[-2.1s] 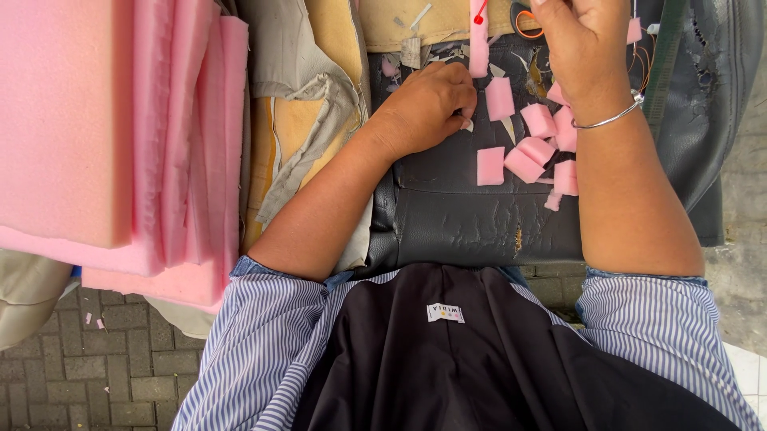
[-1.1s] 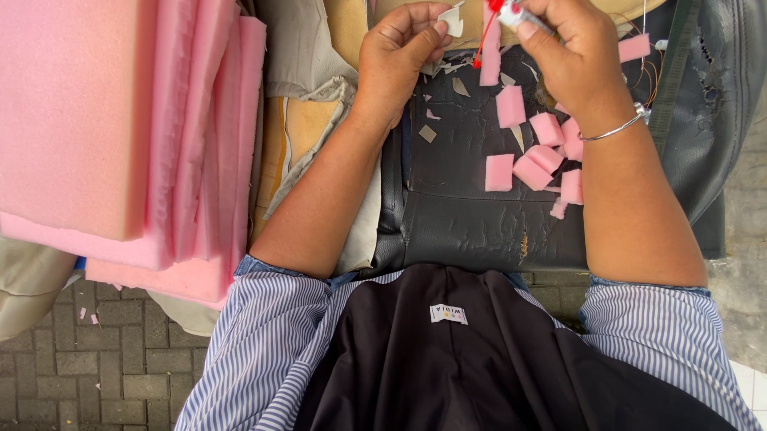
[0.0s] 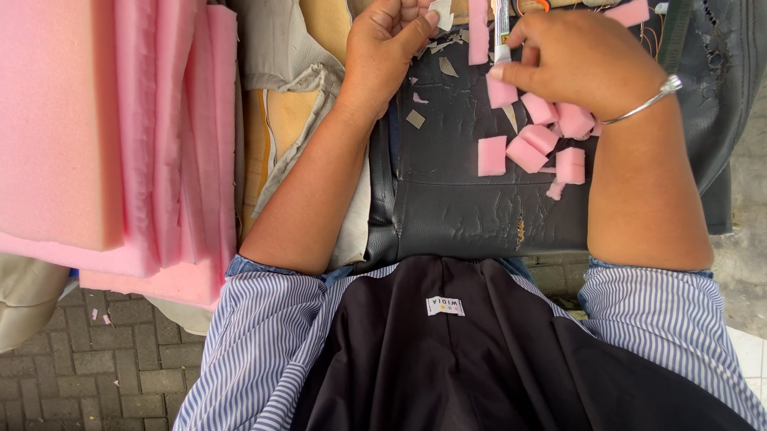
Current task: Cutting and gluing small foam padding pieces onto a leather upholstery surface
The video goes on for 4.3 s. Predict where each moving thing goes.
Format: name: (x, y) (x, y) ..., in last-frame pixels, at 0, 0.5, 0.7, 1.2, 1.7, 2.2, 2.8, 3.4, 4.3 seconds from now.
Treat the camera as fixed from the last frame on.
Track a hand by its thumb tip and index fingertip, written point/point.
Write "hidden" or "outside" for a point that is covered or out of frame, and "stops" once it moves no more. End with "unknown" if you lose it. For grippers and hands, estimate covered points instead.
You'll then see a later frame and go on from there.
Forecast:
glue tube with red nozzle: (501, 30) (479, 14) (466, 3) stops
small pale leather scrap: (441, 13) (452, 26) (442, 18) outside outside (454, 17) (458, 22) outside outside
orange-handled scissors: (533, 5) (533, 5) (533, 5) (533, 5) (533, 5) outside outside outside (454, 16)
small pink foam wedge: (531, 147) (531, 147) (533, 160) (454, 128) (482, 105) outside outside outside outside
left hand: (433, 16)/(434, 11) (446, 25)/(446, 23) (434, 17)/(433, 9) outside outside (443, 13)/(439, 9) (448, 22)/(446, 18) outside outside

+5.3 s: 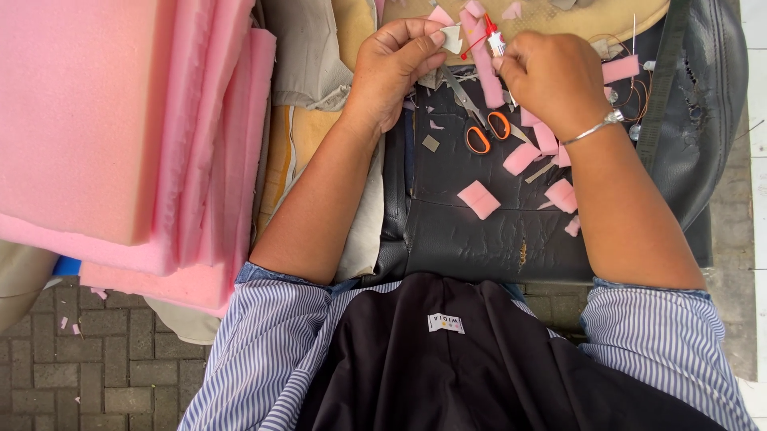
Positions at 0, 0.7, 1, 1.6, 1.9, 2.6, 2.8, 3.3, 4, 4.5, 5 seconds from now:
glue tube with red nozzle: (496, 46) (508, 20) (496, 28) (483, 56) (463, 49) (465, 46) (463, 50) (471, 44) (469, 49) stops
small pink foam wedge: (440, 18) (455, 29) (471, 59) (436, 20) (437, 22) (440, 27) stops
long pink foam strip: (483, 62) (488, 59) (501, 76) (452, 96) stops
left hand: (441, 38)/(442, 34) (461, 59)/(466, 56) (460, 86)/(471, 87) (438, 41)/(444, 36) (438, 41)/(446, 36) (440, 36)/(447, 40) (442, 36)/(447, 47) (440, 36)/(447, 39) (441, 35)/(446, 39) (436, 30)/(442, 40) (439, 33)/(443, 45)
right hand: (498, 64)/(511, 70) (509, 38)/(521, 13) (488, 43)/(508, 20) (491, 73)/(485, 49) (479, 70)/(474, 44) (484, 66)/(473, 45) (487, 67)/(471, 48) (493, 63)/(476, 43) (489, 66)/(469, 50) (497, 70)/(473, 50) (497, 69)/(473, 51)

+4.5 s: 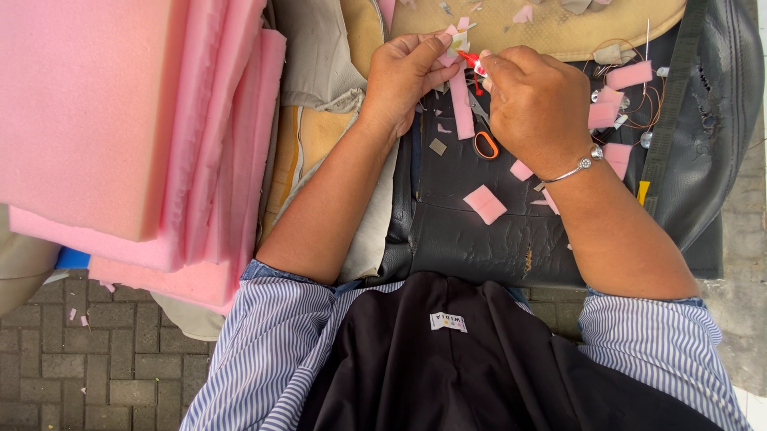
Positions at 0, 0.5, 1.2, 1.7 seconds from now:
small pale leather scrap: (460, 42) (461, 43) (461, 49) (462, 58)
left hand: (446, 34)/(452, 43) (449, 36)/(453, 49) (449, 38)/(451, 51) (452, 43)/(451, 59)

